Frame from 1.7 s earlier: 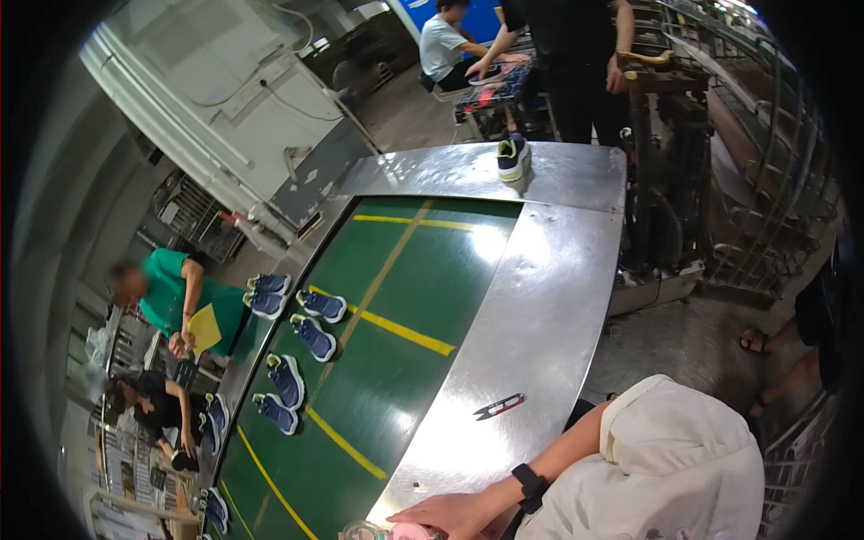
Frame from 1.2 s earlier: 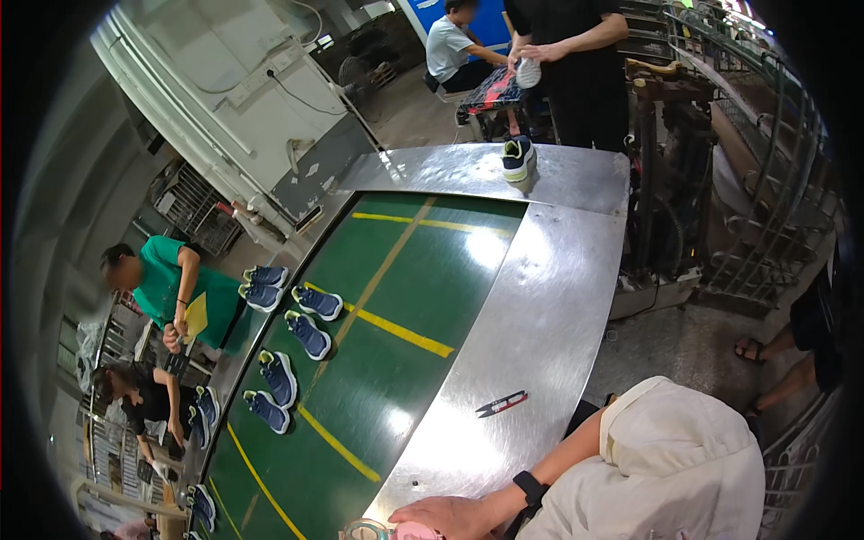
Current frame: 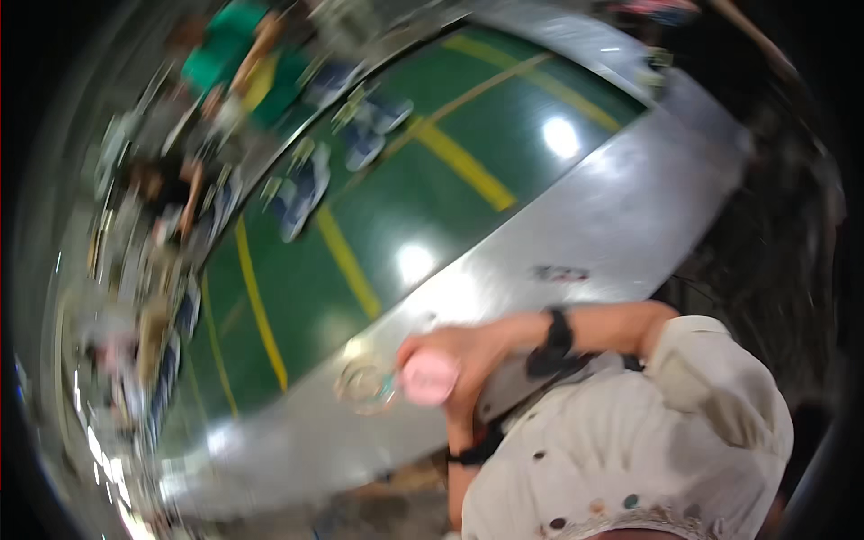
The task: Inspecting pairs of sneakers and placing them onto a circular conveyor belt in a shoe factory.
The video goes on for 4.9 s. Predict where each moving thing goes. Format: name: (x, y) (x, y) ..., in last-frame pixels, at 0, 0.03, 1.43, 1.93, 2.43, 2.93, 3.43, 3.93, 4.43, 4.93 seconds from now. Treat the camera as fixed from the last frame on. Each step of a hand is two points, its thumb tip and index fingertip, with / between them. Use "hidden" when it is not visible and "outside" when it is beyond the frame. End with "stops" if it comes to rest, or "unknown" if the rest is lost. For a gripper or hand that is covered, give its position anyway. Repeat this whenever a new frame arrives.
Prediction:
clear pink drink bottle: (432, 382) (436, 382) (433, 394) (411, 397) (413, 392) (418, 390) (412, 401) (412, 414) (401, 421) (410, 415)
pink and teal bottle lid with straw: (427, 375) (428, 377) (429, 386) (406, 388) (409, 385) (414, 382) (388, 399) (372, 424) (367, 433) (377, 423)
left hand: (459, 373)/(435, 365) (461, 370)/(436, 361) (445, 412)/(418, 379) (425, 409)/(394, 380) (431, 403)/(402, 378) (450, 388)/(398, 370) (448, 392)/(386, 383) (444, 425)/(373, 391) (442, 421)/(354, 406) (452, 418)/(365, 400)
right hand: (451, 407)/(403, 371) (453, 404)/(400, 370) (461, 393)/(434, 358) (435, 405)/(437, 381) (438, 392)/(440, 373) (436, 395)/(413, 356) (416, 431)/(369, 381) (405, 454)/(340, 373) (393, 473)/(343, 376) (402, 462)/(360, 355)

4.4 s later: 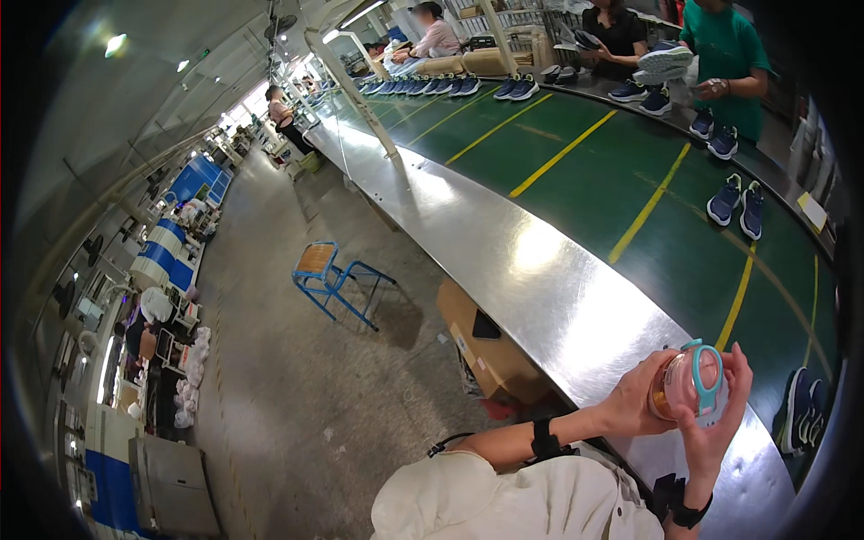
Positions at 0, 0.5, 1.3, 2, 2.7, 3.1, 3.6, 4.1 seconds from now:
clear pink drink bottle: (671, 391) (677, 398) (676, 399) (681, 401) (690, 401) (689, 400) (702, 396) (733, 391)
pink and teal bottle lid with straw: (699, 381) (706, 386) (703, 384) (712, 382) (785, 375) (795, 375) (809, 357) hidden
left hand: (673, 424)/(677, 348) (675, 430)/(686, 358) (679, 428)/(685, 358) (682, 430)/(688, 361) (684, 438)/(699, 362) (680, 434)/(698, 359) (693, 429)/(707, 353) (721, 429)/(737, 352)
right hand: (673, 413)/(734, 350) (690, 419)/(744, 357) (726, 407)/(767, 366) (683, 412)/(741, 360) (782, 411)/(808, 354) (791, 406)/(814, 357) (820, 380)/(817, 345) unknown

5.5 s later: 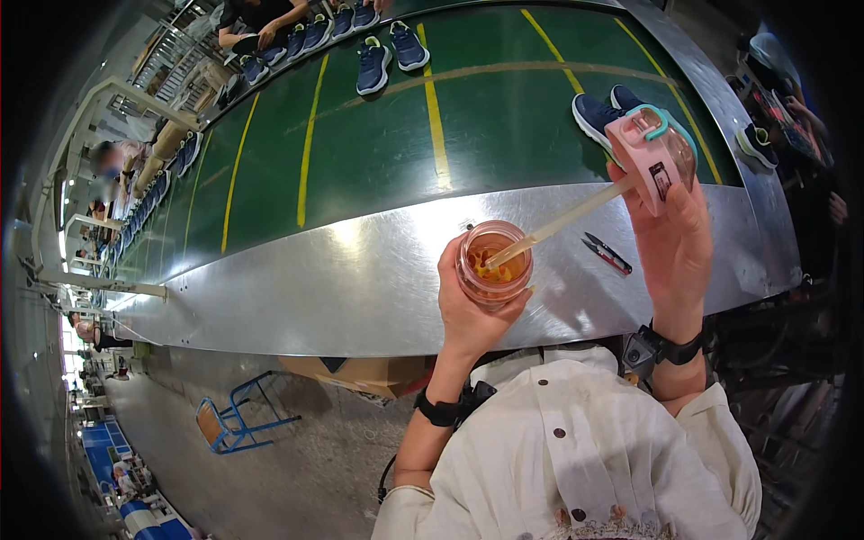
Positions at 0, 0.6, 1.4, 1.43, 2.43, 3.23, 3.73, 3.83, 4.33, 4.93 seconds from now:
clear pink drink bottle: (494, 265) (506, 264) (502, 263) (501, 263) (643, 336) hidden hidden hidden hidden hidden
pink and teal bottle lid with straw: (652, 158) (638, 168) (625, 183) (621, 186) hidden hidden hidden hidden hidden hidden
left hand: (530, 291)/(465, 234) (535, 291)/(475, 232) (531, 288)/(469, 231) (531, 288)/(468, 231) (666, 325)/(618, 304) unknown
right hand: (674, 185)/(651, 123) (649, 225)/(658, 105) (661, 175)/(632, 158) (656, 177)/(627, 162) (594, 242)/(559, 242) (591, 244)/(559, 249) (594, 243)/(564, 250) (595, 243)/(565, 251) (599, 245)/(569, 252) (602, 246)/(573, 252)

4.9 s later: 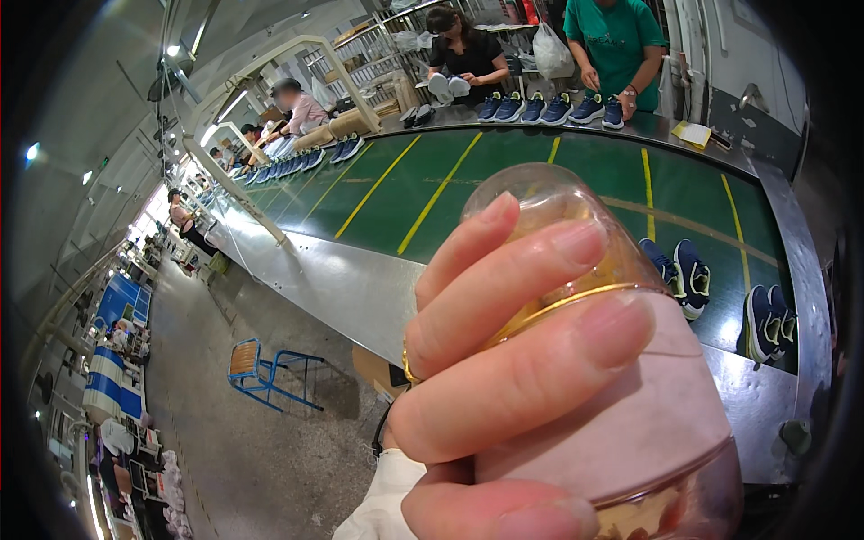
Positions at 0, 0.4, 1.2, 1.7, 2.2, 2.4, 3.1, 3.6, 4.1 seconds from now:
clear pink drink bottle: (601, 371) (649, 392) (752, 423) (786, 422) (805, 435) hidden hidden hidden hidden
left hand: (378, 488)/(485, 301) (433, 527)/(540, 331) outside/(740, 414) outside/(797, 435) unknown
right hand: (631, 382)/(605, 376) (637, 382)/(609, 379) (645, 384)/(618, 382) (650, 385)/(625, 383) (655, 387)/(632, 384) (657, 387)/(633, 385) (665, 388)/(640, 388) (667, 391)/(646, 387) (673, 391)/(650, 389)

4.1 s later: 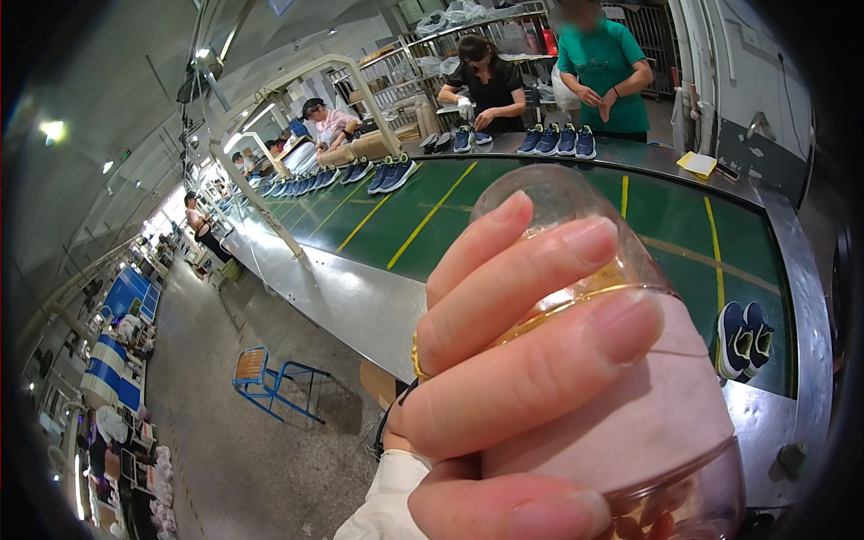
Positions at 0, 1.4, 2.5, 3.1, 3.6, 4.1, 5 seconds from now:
clear pink drink bottle: (607, 371) (627, 348) (603, 384) (612, 401) (616, 389) (626, 395) (630, 389)
pink and teal bottle lid with straw: hidden hidden (627, 353) (636, 371) (640, 367) (644, 373) (655, 377)
left hand: (622, 486)/(545, 484) (590, 435)/(588, 361) (622, 413)/(608, 342) (619, 438)/(628, 365) (630, 409)/(613, 353) (639, 418)/(626, 357) (648, 411)/(630, 356)
right hand: (632, 405)/(606, 400) (645, 414)/(619, 407) (628, 392)/(631, 315) (643, 418)/(633, 345) (636, 404)/(645, 332) (657, 417)/(640, 336) (644, 400)/(653, 347)

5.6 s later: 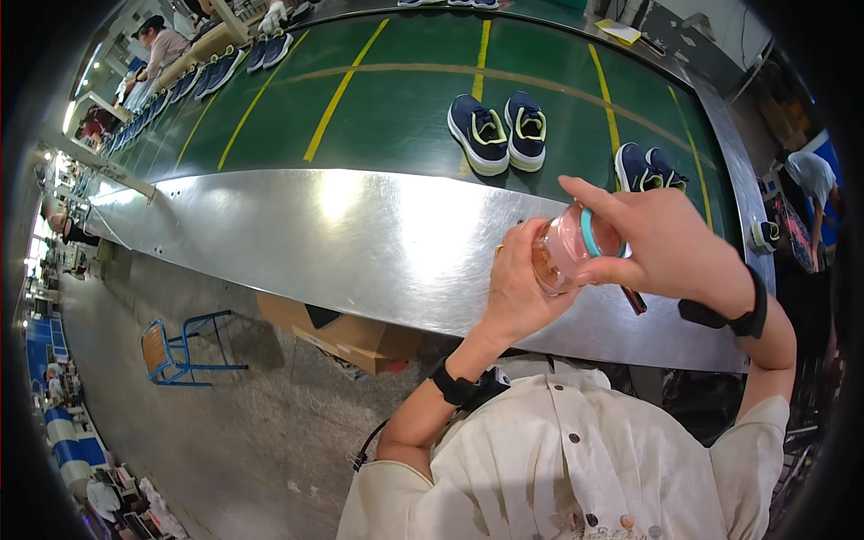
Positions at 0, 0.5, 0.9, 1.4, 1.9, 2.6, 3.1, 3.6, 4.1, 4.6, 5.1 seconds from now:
black and red thread snips: (635, 300) (635, 300) (635, 300) (635, 300) (635, 300) (635, 300) (635, 300) (671, 284) (685, 286) (701, 289) hidden
clear pink drink bottle: (551, 259) (560, 271) (556, 268) (556, 277) (552, 277) (527, 288) (330, 224) stops
pink and teal bottle lid with straw: (589, 239) (596, 251) (595, 253) (604, 266) (594, 265) (619, 261) (301, 199) (293, 200) stops
navy sneaker with lime lining: (478, 134) (478, 134) (478, 134) (478, 134) (478, 134) (478, 134) (478, 134) (478, 134) (489, 121) (618, 244) (584, 264)
navy sneaker with lime lining: (525, 131) (525, 131) (525, 131) (525, 131) (525, 131) (525, 131) (525, 131) (525, 131) (519, 135) (640, 281) (650, 291)
left hand: (579, 285)/(545, 217) (584, 292)/(552, 223) (583, 289)/(551, 225) (580, 296)/(546, 230) (577, 297)/(541, 233) (562, 301)/(518, 239) (352, 212)/(293, 199) (421, 234)/(376, 222) (529, 156)/(497, 140) (629, 318)/(626, 295) (567, 284)/(567, 265)
right hand: (584, 298)/(573, 188) (614, 285)/(588, 226) (631, 295)/(582, 220) (615, 294)/(573, 220) (622, 277)/(586, 226) (584, 293)/(563, 238) (611, 293)/(611, 257) (646, 309)/(655, 299) (648, 303)/(659, 296) (663, 299)/(675, 286) (657, 315)/(660, 293)

